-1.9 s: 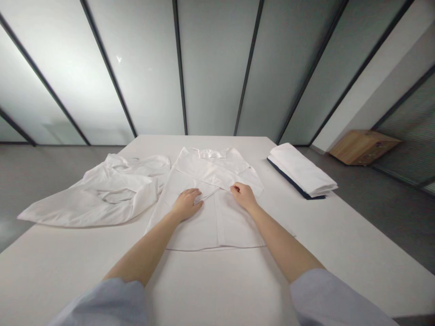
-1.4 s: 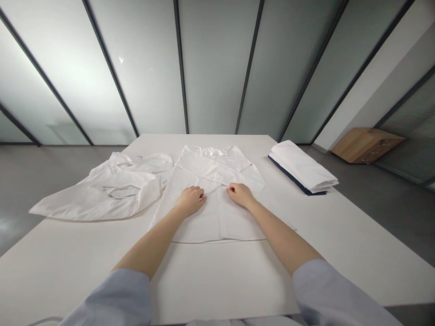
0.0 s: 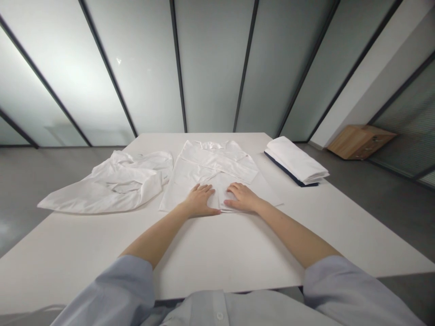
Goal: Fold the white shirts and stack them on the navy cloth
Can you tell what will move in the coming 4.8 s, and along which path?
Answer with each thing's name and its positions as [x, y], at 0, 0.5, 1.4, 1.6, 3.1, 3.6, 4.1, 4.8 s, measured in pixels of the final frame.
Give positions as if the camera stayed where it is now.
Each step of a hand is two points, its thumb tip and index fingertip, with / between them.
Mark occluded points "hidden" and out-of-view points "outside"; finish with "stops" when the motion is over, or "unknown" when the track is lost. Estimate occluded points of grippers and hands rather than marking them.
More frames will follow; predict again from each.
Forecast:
white shirt: [216, 172] [216, 173] [215, 169] [215, 169] [212, 171] [217, 192] [215, 179] [214, 182]
left hand: [220, 213]/[215, 192] [218, 203]/[220, 190] [209, 201]/[217, 192] [199, 192]/[207, 186] [188, 173]/[187, 173] [177, 175]/[180, 175] [178, 157]/[179, 157] [195, 174]/[186, 166]
right hand: [224, 202]/[225, 192] [224, 200]/[224, 188] [234, 196]/[224, 193] [244, 191]/[234, 186] [242, 169]/[239, 170] [259, 178]/[255, 181] [249, 154]/[248, 155] [234, 170]/[237, 164]

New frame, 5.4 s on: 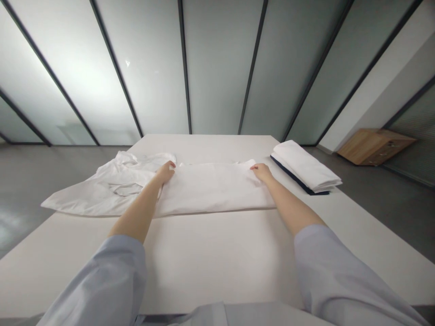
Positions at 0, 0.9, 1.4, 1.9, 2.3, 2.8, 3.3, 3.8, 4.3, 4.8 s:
white shirt: [213, 187] [217, 181] [218, 180] [217, 169] [217, 174] stops
left hand: [172, 172]/[174, 167] [185, 172]/[181, 165] [219, 188]/[209, 187] unknown
right hand: [254, 170]/[249, 170] [248, 171]/[251, 168] [219, 183]/[221, 187] [217, 177]/[218, 178] [218, 181]/[221, 177] [230, 181]/[234, 175] [244, 181]/[248, 177] [247, 181]/[251, 178] [233, 188]/[230, 180] [225, 188]/[225, 187]

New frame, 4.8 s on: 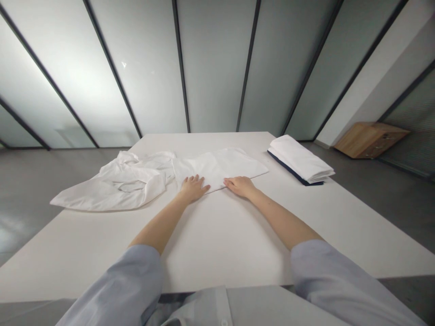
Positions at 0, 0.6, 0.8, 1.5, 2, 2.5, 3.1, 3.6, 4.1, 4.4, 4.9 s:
white shirt: [217, 169] [221, 181] [220, 184] [219, 190] [219, 192] [222, 194] [215, 177] [219, 136] [213, 169] stops
left hand: [209, 186]/[204, 180] [232, 200]/[231, 198] [200, 176]/[193, 170] [200, 172]/[192, 169] [195, 174]/[193, 167] [201, 185]/[203, 174] [193, 158]/[192, 152] [192, 140]/[194, 131] [192, 183]/[195, 174] [191, 183]/[193, 173] [193, 176]/[187, 167]
right hand: [225, 182]/[224, 181] [242, 176]/[243, 170] [240, 177]/[243, 173] [238, 174]/[238, 171] [241, 177]/[236, 170] [245, 182]/[236, 171] [246, 156]/[242, 154] [248, 140]/[245, 132] [240, 181]/[234, 174] [239, 182]/[234, 175] [236, 179]/[234, 174]

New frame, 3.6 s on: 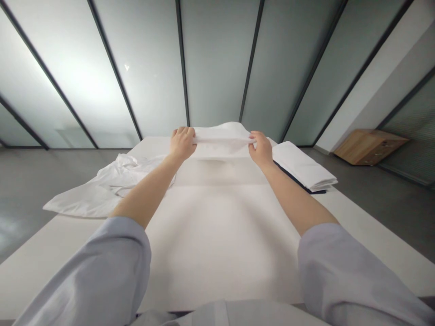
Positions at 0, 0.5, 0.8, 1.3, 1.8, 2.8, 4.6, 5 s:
white shirt: [221, 141] [214, 175] [215, 175] [215, 174] [216, 175] [215, 181] [211, 187] [213, 187]
left hand: [193, 145]/[195, 136] [192, 189]/[195, 179] [191, 188]/[193, 178] [193, 181]/[187, 172] [193, 183]/[193, 178] [188, 178]/[188, 180] [193, 183]/[185, 174] [193, 181]/[185, 173]
right hand: [250, 146]/[246, 138] [241, 188]/[235, 180] [240, 188]/[235, 181] [237, 185]/[234, 180] [240, 183]/[237, 178] [239, 179]/[239, 180] unknown

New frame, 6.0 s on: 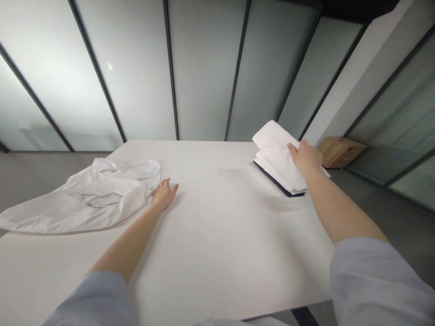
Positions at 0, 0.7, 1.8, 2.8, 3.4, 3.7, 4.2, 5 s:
white shirt: [283, 151] [281, 162] [283, 160] [286, 165] stops
white shirt: [92, 197] [92, 197] [92, 197] [92, 197] [92, 197] [90, 195] [136, 185] [190, 179]
left hand: [175, 185]/[170, 179] [176, 186]/[171, 180] [177, 186]/[172, 181] [179, 192]/[177, 187] [163, 183]/[161, 177] [154, 188]/[146, 186] [184, 196]/[178, 189] [180, 190]/[183, 190]
right hand: [289, 145]/[297, 149] [273, 175]/[278, 169] [283, 172]/[284, 169] [216, 192]/[213, 187] [216, 193]/[213, 188] [215, 193]/[213, 188] [216, 192]/[213, 187] [217, 189]/[222, 191]

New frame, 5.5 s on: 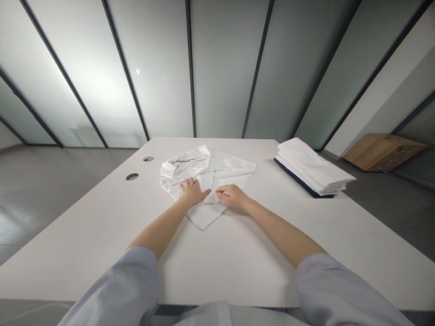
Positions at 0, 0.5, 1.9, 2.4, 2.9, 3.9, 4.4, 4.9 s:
white shirt: [205, 180] [217, 183] [219, 183] [220, 182] [217, 183] [218, 183] [220, 185] [216, 200]
left hand: [210, 190]/[197, 182] [207, 191]/[203, 177] [207, 191]/[204, 180] [202, 178]/[207, 181] [178, 173]/[176, 167] [198, 185]/[197, 180] [204, 193]/[198, 180] [196, 182]/[193, 186]
right hand: [219, 194]/[215, 194] [242, 180]/[246, 180] [245, 182]/[243, 184] [225, 188]/[219, 182] [231, 185]/[226, 181] [251, 163]/[245, 163] [259, 170]/[255, 168] [236, 194]/[239, 189]

